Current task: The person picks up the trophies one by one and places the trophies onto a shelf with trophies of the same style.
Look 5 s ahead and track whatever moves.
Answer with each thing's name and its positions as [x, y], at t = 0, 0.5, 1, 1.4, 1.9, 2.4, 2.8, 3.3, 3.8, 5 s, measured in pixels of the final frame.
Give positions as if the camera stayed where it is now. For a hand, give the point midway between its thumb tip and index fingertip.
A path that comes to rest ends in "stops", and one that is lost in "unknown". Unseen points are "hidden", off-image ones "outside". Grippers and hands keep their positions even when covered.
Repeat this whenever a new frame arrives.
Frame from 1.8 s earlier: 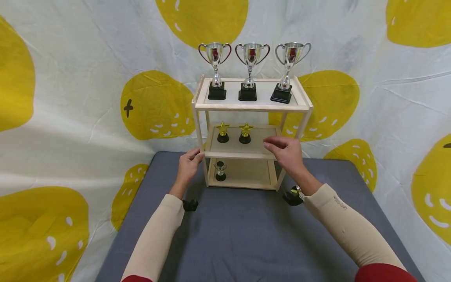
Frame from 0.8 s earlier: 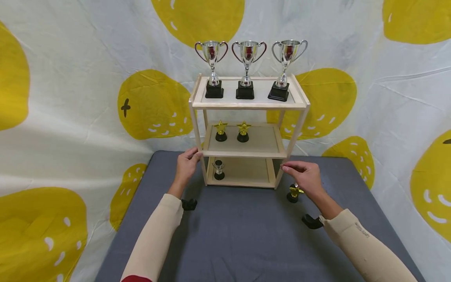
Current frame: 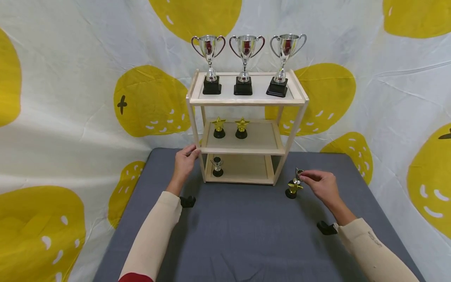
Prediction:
small gold star trophy: [293, 189] [293, 189] [293, 189] [293, 189] [291, 189] [290, 189] [289, 189] [288, 189] [287, 188] [281, 181]
right hand: [305, 177] [304, 185] [303, 186] [303, 187] [301, 187] [300, 188] [300, 187] [299, 186] [297, 185] [292, 177]

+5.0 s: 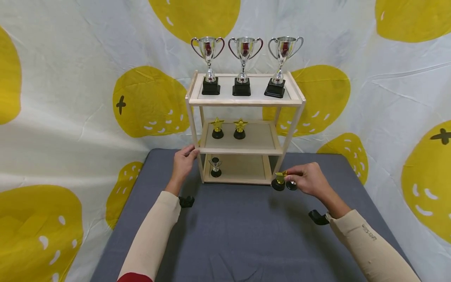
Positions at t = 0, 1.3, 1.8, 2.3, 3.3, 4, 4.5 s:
small gold star trophy: [279, 180] [272, 165] [267, 157] [261, 151] [255, 141] [253, 136] [253, 133]
right hand: [289, 177] [282, 162] [277, 153] [270, 145] [263, 135] [261, 130] [262, 126]

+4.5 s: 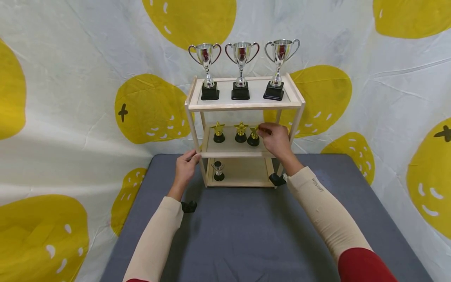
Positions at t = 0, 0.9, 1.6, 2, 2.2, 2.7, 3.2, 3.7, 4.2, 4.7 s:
small gold star trophy: [254, 136] [260, 132] stops
right hand: [262, 129] [268, 125] [269, 124] [269, 124] [271, 123] [271, 118] [269, 120] [272, 133] [283, 141] [300, 148]

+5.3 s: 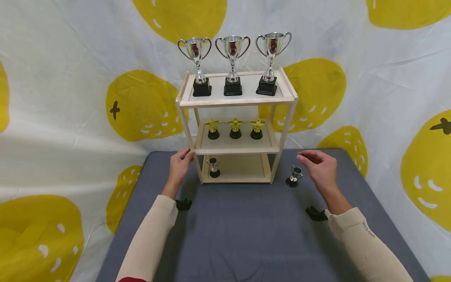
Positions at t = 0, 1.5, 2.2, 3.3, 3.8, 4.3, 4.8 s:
small silver cup trophy: [294, 176] [294, 176] [294, 175] [292, 180] [288, 181] [285, 182] [281, 184]
right hand: [305, 154] [303, 170] [300, 171] [301, 175] [296, 177] [292, 179] [289, 179]

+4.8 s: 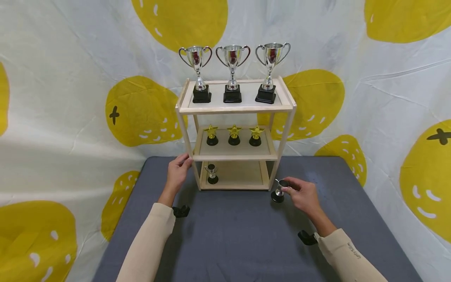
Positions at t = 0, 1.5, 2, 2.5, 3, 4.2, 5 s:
small silver cup trophy: [280, 191] [266, 188] [262, 185] [258, 185] [253, 183] [244, 181] [239, 178]
right hand: [287, 186] [272, 182] [269, 180] [265, 179] [261, 177] [249, 175] [244, 172]

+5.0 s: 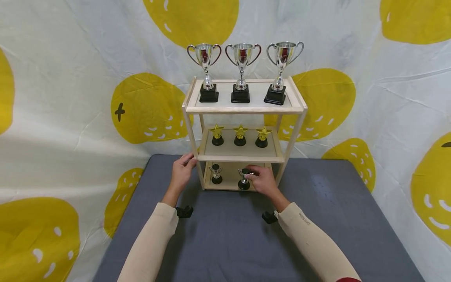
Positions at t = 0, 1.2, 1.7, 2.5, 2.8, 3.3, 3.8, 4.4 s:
small silver cup trophy: [245, 179] [240, 176] [239, 176] [237, 175] stops
right hand: [249, 174] [245, 167] [244, 167] [241, 167] stops

